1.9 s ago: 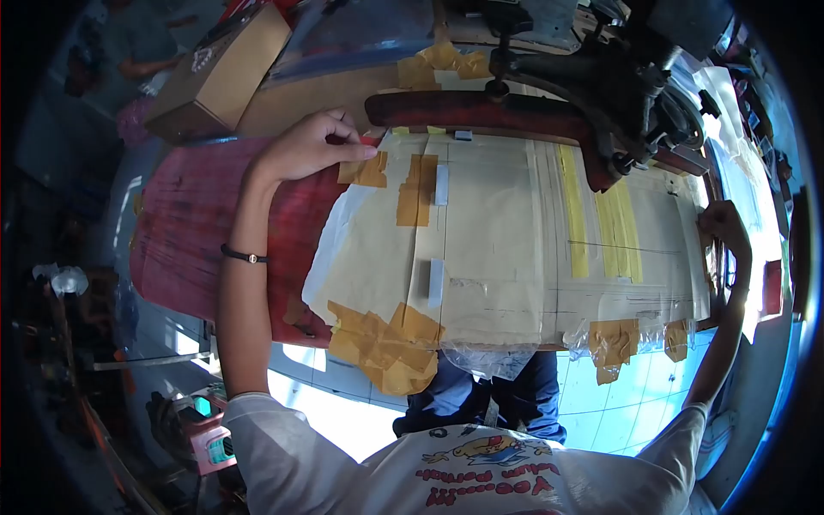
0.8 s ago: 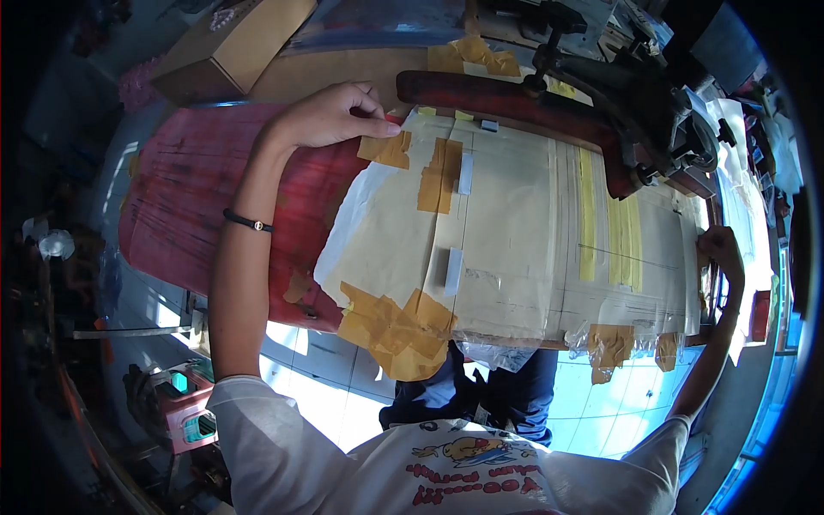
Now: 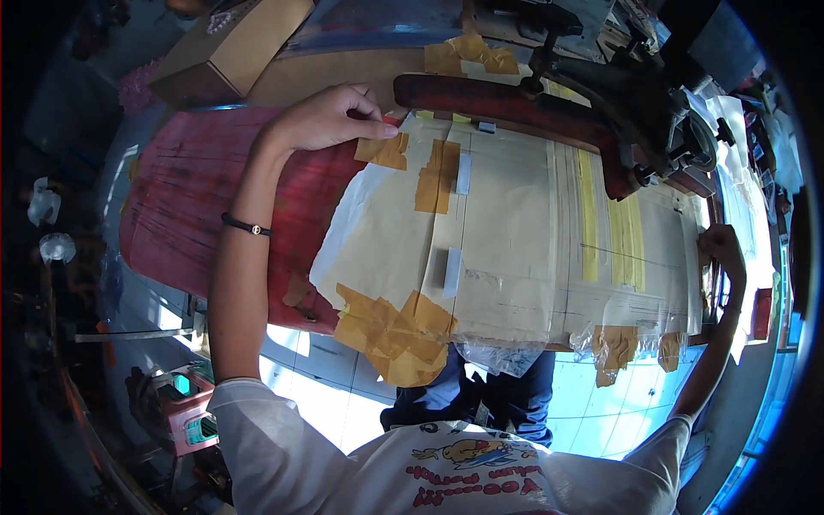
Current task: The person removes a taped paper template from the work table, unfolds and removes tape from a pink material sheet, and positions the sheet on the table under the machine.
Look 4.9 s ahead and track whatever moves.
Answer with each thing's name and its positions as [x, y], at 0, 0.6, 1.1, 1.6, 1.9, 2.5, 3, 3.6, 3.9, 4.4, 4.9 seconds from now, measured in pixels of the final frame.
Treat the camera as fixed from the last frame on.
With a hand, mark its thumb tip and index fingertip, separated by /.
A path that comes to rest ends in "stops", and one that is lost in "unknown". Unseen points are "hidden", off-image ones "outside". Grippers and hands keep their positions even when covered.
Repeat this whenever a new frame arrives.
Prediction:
taped paper template: [528, 237] [517, 241] [514, 238] [520, 228] [509, 216] [514, 211] [551, 233] stops
pink material sheet: [212, 209] [212, 209] [212, 209] [212, 209] [212, 209] [215, 212] [204, 243] [207, 298] [203, 344] [260, 413] [319, 408]
left hand: [393, 135]/[376, 134] [392, 133]/[369, 134] [392, 137]/[371, 134] [393, 142]/[371, 133] [381, 112]/[335, 122] [204, 66]/[225, 103] [66, 154]/[106, 196] [26, 277]/[80, 309] unknown
right hand: [704, 243]/[706, 242] [701, 245]/[704, 245] [702, 244]/[704, 244] [700, 242]/[702, 244] [697, 242]/[699, 239] [698, 246]/[702, 246] [668, 279]/[671, 257] [341, 251]/[354, 159] [339, 274]/[341, 184] [398, 347]/[356, 315] [466, 452]/[453, 432]

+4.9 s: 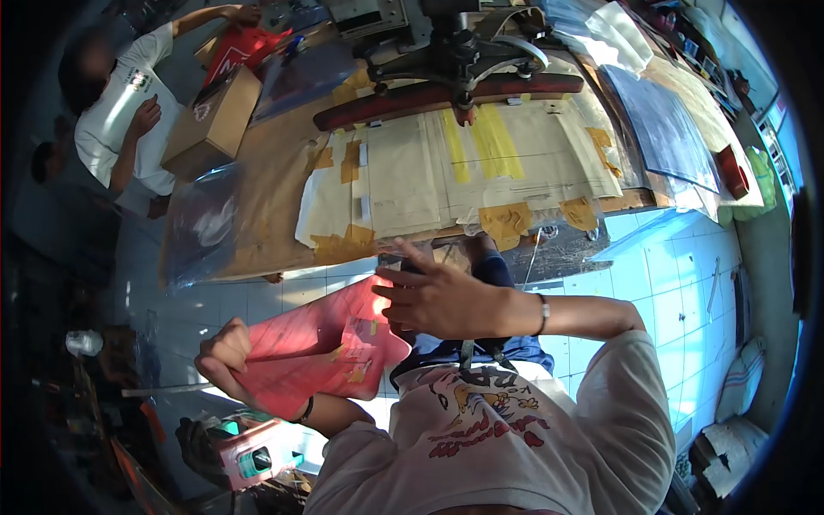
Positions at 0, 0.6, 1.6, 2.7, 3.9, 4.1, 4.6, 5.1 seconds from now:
pink material sheet: [322, 350] [317, 344] [325, 327] [373, 302] [333, 321] [348, 303] [367, 317] [356, 307]
left hand: [197, 363]/[241, 372] [221, 323]/[248, 349] [247, 294]/[271, 325] [306, 223]/[304, 272] [293, 294]/[291, 295] [316, 286]/[311, 279] [327, 247]/[337, 253] [307, 247]/[297, 242]
right hand: [409, 325]/[395, 309] [565, 143]/[570, 112] [587, 170]/[596, 142] [383, 312]/[356, 268] [611, 136]/[609, 127] [604, 147]/[607, 132] [579, 131]/[591, 131] [589, 117]/[590, 119]

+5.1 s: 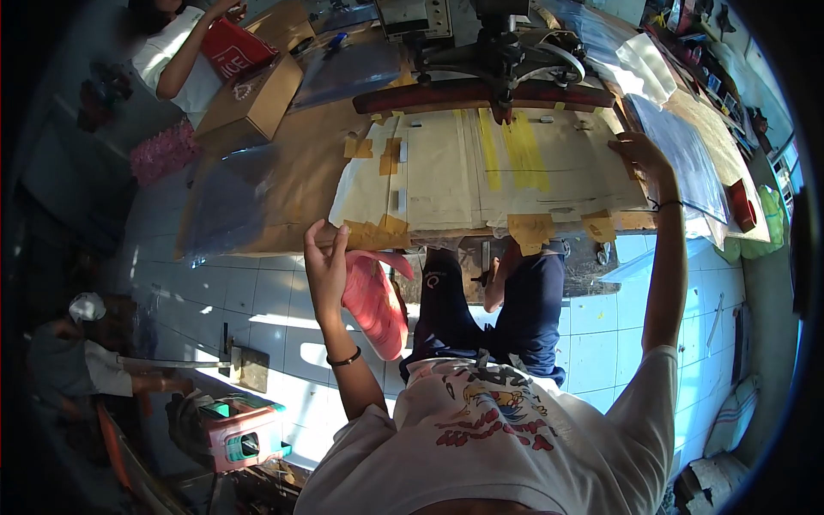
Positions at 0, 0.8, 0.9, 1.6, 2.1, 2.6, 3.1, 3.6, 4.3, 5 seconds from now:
taped paper template: [479, 171] [478, 171] [480, 174] [616, 240] [721, 176] [707, 159] stops
pink material sheet: [373, 299] [373, 297] [373, 299] [439, 359] [450, 346] [412, 325] [450, 289] [520, 202] [456, 44] [500, 205]
piece of brown tape: hidden hidden hidden hidden hidden hidden hidden hidden [217, 163] [355, 212]
left hand: [343, 228]/[332, 224] [336, 220]/[343, 235] [335, 221]/[343, 235] [461, 332]/[463, 327] [455, 332]/[452, 317] [418, 268]/[417, 274] [453, 258]/[410, 207] [379, 234]/[381, 231] outside [422, 137]/[410, 128]
right hand: [613, 140]/[613, 143] [616, 150]/[621, 143] [621, 150]/[623, 143] [744, 268]/[743, 255] [743, 255]/[744, 251] [686, 229]/[691, 218] [465, 222]/[450, 202] [587, 66]/[576, 49] unknown

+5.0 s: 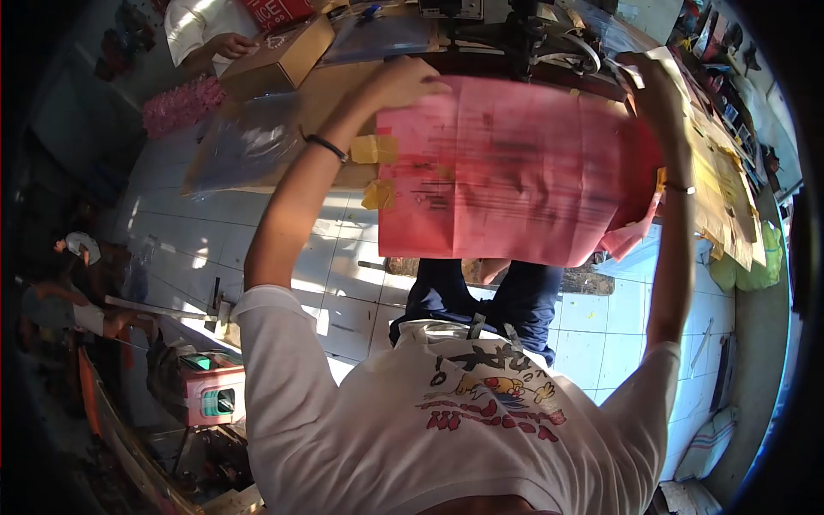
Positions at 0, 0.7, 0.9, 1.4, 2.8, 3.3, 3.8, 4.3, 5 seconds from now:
pink material sheet: [509, 170] [527, 171] [527, 170] [527, 170] [520, 167] stops
piece of brown tape: [373, 149] [385, 155] [371, 147] [375, 146] [393, 145] [395, 147] [393, 149] [392, 152] [392, 158]
left hand: [446, 91]/[434, 84] [388, 144]/[373, 129] [385, 149]/[376, 139] [386, 140]/[371, 138] [388, 148]/[390, 143] [390, 155]/[393, 148] [384, 160]/[390, 153] [383, 162]/[384, 157] [382, 169]/[378, 165]
right hand: [622, 76]/[620, 64] [416, 134]/[406, 128] [398, 130]/[386, 123] [396, 135]/[390, 129] stops

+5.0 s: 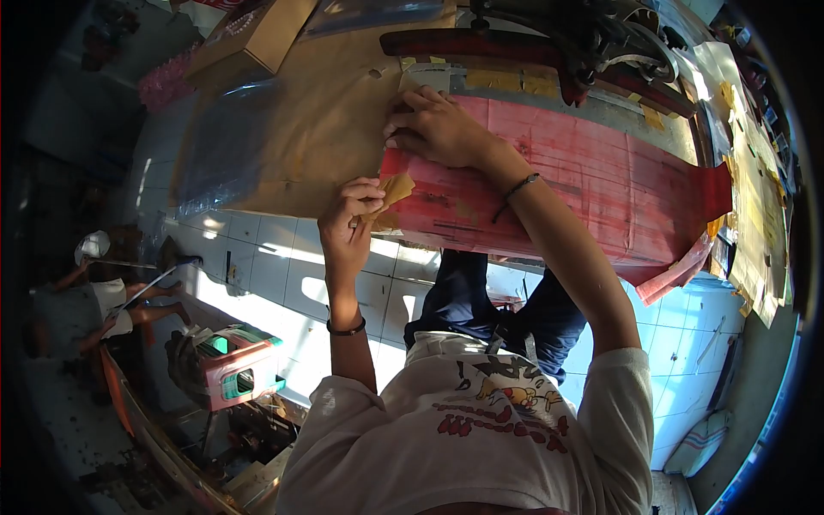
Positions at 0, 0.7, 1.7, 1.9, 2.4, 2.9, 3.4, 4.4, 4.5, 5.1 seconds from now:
pink material sheet: [560, 184] [560, 184] [560, 184] [560, 184] [560, 184] [560, 184] [560, 184] [560, 184] [560, 184] [585, 207]
piece of brown tape: [397, 189] [395, 198] [381, 226] [381, 229] [389, 230] [392, 241] [352, 293] hidden hidden hidden
left hand: [384, 203]/[377, 203] [380, 215]/[370, 218] [374, 233]/[367, 236] [375, 231]/[369, 230] [382, 241]/[379, 236] [389, 257]/[389, 254] [348, 306]/[338, 308] [360, 321]/[353, 310] [375, 337]/[372, 329] [402, 350]/[397, 350]
right hand: [398, 142]/[394, 132] [394, 145]/[392, 133] [385, 185]/[378, 168] [381, 208]/[375, 197] [382, 210]/[379, 196] [382, 210]/[381, 196] [381, 209]/[381, 192] [683, 298]/[697, 294] [683, 291]/[707, 289] [720, 294]/[723, 282]

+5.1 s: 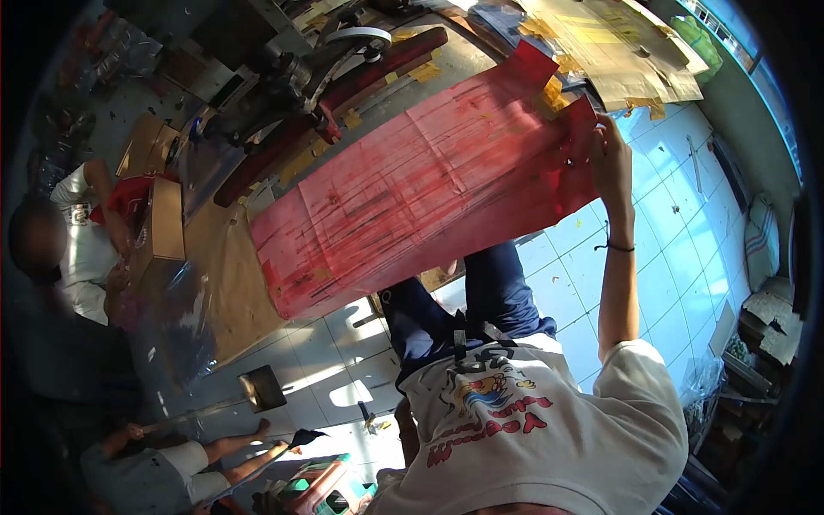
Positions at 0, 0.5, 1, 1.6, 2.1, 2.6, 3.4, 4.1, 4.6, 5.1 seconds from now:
pink material sheet: [425, 191] [435, 187] [454, 170] [460, 178] [465, 177] [466, 183] [467, 186] [469, 192] stops
piece of brown tape: [555, 94] [552, 90] [554, 94] [561, 99] [557, 97] [548, 100] [548, 101] [568, 114] [583, 116] [648, 105]
left hand: [417, 398]/[416, 400] [538, 117]/[516, 92] [535, 50]/[519, 40] [554, 62]/[538, 53] stops
right hand: [597, 131]/[592, 119] [560, 108]/[569, 86] [556, 89]/[561, 70] [563, 89]/[564, 87] [561, 92]/[561, 83] [559, 101]/[557, 96] [562, 115]/[563, 112] [588, 116]/[596, 118] [601, 107]/[608, 108] [653, 113]/[654, 99]

